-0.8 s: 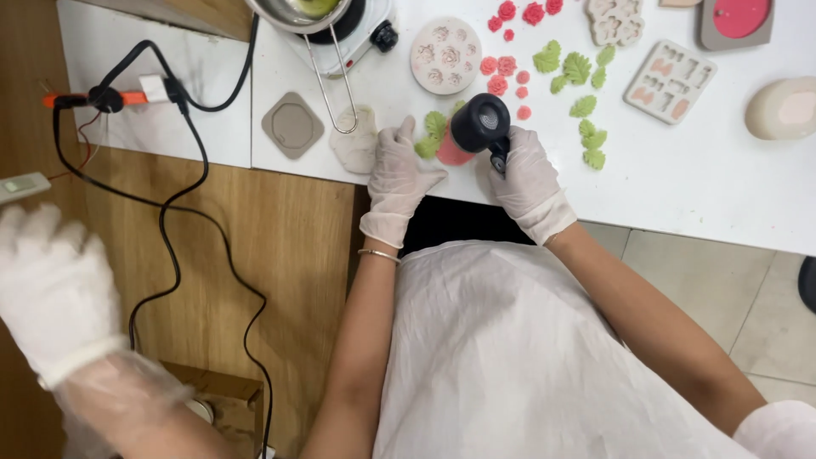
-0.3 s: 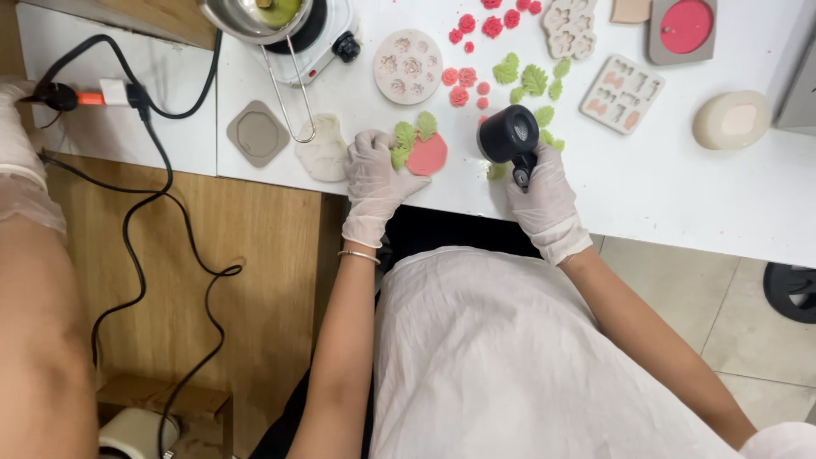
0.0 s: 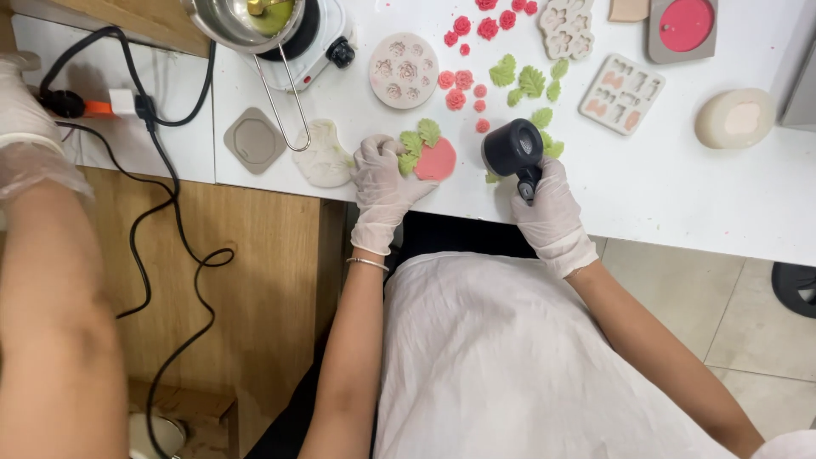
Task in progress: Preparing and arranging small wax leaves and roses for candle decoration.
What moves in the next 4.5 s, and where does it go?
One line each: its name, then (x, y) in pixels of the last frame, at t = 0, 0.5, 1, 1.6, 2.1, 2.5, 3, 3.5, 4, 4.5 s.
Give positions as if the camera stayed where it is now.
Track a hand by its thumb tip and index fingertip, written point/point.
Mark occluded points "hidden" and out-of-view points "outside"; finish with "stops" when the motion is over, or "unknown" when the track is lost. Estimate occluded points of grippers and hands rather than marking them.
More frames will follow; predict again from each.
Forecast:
dark handheld fan: (519, 154) (504, 156) (568, 157) (656, 149) (677, 163) (703, 202) (713, 190) (712, 174) (708, 193) (676, 171)
broad green wax leaf: (411, 142) (411, 142) (411, 142) (411, 142) (451, 157) (436, 157) (410, 154) (385, 142) (387, 148) (403, 144)
serrated green wax leaf: (428, 131) (428, 131) (428, 131) (428, 131) (428, 131) (428, 131) (427, 142) (427, 153) hidden hidden
left hand: (437, 179)/(402, 148) (431, 184)/(406, 153) (440, 188)/(396, 129) (463, 194)/(414, 128) (450, 149)/(405, 135) (425, 153)/(409, 143) (398, 150)/(405, 143) (374, 144)/(384, 135) (379, 148)/(387, 135) (405, 150)/(412, 133)
right hand: (521, 187)/(534, 157) (508, 189)/(521, 160) (556, 189)/(578, 167) (637, 186)/(665, 164) (654, 194)/(678, 178) (670, 227)/(699, 215) (668, 215)/(703, 199) (719, 190)/(717, 180) (687, 206)/(701, 193) (681, 197)/(727, 193)

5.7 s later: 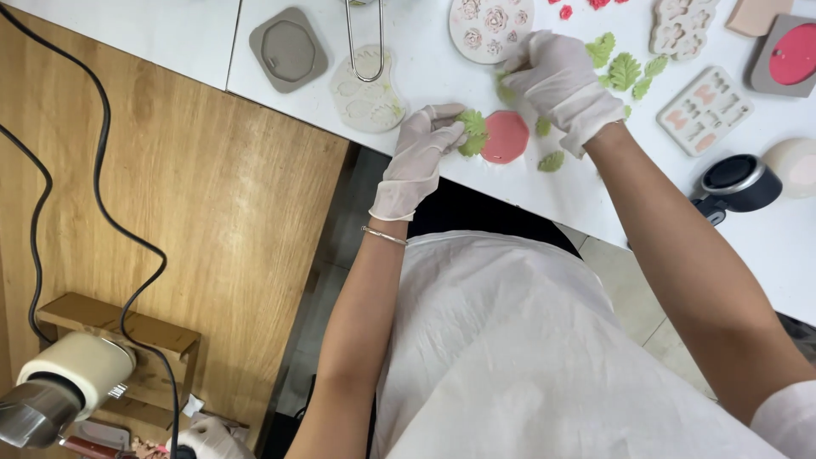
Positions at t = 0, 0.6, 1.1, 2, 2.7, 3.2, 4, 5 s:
pink wax disc: (504, 136) (504, 136) (504, 136) (502, 146) (603, 143) (599, 123) (632, 141) (632, 141)
broad green wax leaf: (472, 124) (476, 116) (461, 105) (472, 113) (532, 130) (571, 113) (620, 118) (611, 109)
serrated green wax leaf: (506, 89) (548, 97) stops
left hand: (457, 125)/(462, 112) (459, 113)/(464, 102) (451, 113)/(452, 95) (476, 144)/(465, 90) (533, 147)/(529, 115) (563, 119)/(564, 100) (612, 108)/(625, 98) (608, 117)/(603, 93)
right hand: (510, 82)/(515, 76) (559, 85)/(574, 72) (493, 147)/(498, 133) (507, 180)/(513, 112) (613, 152)/(665, 109) (595, 133)/(658, 88) (648, 122)/(638, 111) (655, 90)/(643, 101)

